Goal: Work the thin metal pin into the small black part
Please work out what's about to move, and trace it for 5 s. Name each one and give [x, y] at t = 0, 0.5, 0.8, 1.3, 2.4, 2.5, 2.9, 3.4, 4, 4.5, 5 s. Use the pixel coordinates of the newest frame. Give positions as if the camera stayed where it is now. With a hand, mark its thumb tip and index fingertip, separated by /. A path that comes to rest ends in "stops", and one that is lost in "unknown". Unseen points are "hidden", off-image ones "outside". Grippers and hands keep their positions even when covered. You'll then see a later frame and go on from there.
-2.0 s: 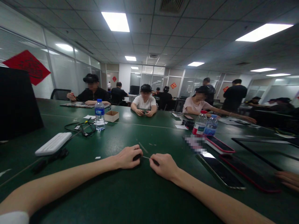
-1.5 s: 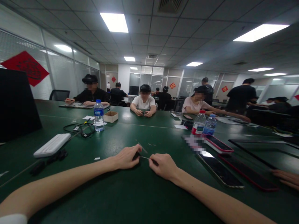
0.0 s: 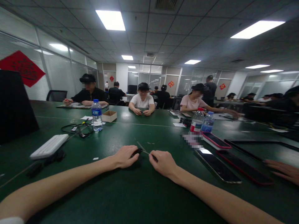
thin metal pin tool with dark handle: [148, 154] [148, 154] [147, 155] [148, 155] [148, 154] [148, 155] [142, 165] [148, 155] [148, 156] stops
left hand: [138, 154]/[136, 155] [137, 153]/[142, 148] [138, 154]/[140, 151] [141, 159]/[143, 151] [141, 156]/[143, 150] [141, 156]/[143, 151] [141, 157]/[142, 154] [141, 156]/[142, 154] [140, 157]/[141, 154] [140, 158]/[139, 157] [141, 157]/[141, 155]
right hand: [150, 155]/[152, 159] [150, 156]/[151, 160] [149, 157]/[152, 159] [150, 157]/[152, 160] [151, 156]/[153, 160] [150, 156]/[152, 161] [146, 165]/[148, 168] [150, 156]/[151, 160] [149, 158]/[152, 162] stops

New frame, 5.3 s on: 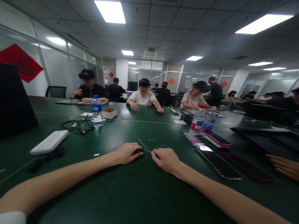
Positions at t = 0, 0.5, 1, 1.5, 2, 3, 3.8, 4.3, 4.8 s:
thin metal pin tool with dark handle: [150, 151] [149, 152] [149, 152] [147, 156] [149, 153] [150, 152] [145, 162] [149, 152] [149, 153]
right hand: [152, 153]/[154, 157] [151, 154]/[153, 157] [152, 154]/[153, 157] [149, 159]/[150, 161] [151, 154]/[154, 158] [152, 154]/[154, 158] [150, 162]/[152, 164] [151, 154]/[154, 159] [152, 154]/[155, 159]

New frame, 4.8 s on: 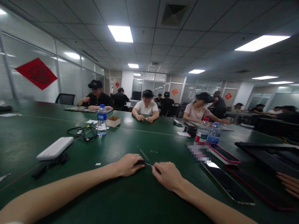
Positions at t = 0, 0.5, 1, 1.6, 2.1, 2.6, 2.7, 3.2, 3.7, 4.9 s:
thin metal pin tool with dark handle: [151, 165] [151, 165] [151, 163] [150, 163] [144, 172] [150, 164] [150, 163] [150, 165] [146, 170] [150, 162]
left hand: [143, 166]/[144, 163] [144, 166]/[145, 163] [144, 166]/[144, 162] [143, 165]/[143, 162] [143, 165]/[143, 164] [143, 166]/[144, 163] [143, 166]/[144, 162] [142, 167]/[143, 164] [143, 167]/[145, 164] [138, 161]/[138, 155]
right hand: [154, 166]/[157, 172] [153, 167]/[155, 172] [154, 165]/[157, 170] [152, 165]/[156, 171] [146, 174]/[148, 176] [152, 166]/[156, 170] [152, 166]/[156, 170] [152, 167]/[156, 171] [147, 173]/[151, 176] [152, 165]/[153, 166]

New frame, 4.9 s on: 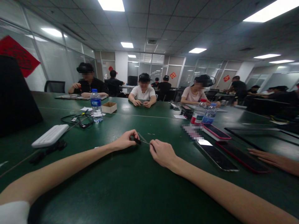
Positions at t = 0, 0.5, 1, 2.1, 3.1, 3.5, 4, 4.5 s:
left hand: [136, 143]/[136, 138] [135, 140]/[133, 134] [134, 137]/[131, 133] [137, 142]/[135, 136] [139, 140]/[142, 137] [139, 139]/[144, 137] [139, 135]/[142, 139] [139, 136]/[141, 139]
right hand: [150, 145]/[151, 147] [150, 145]/[149, 142] [149, 147]/[146, 142] stops

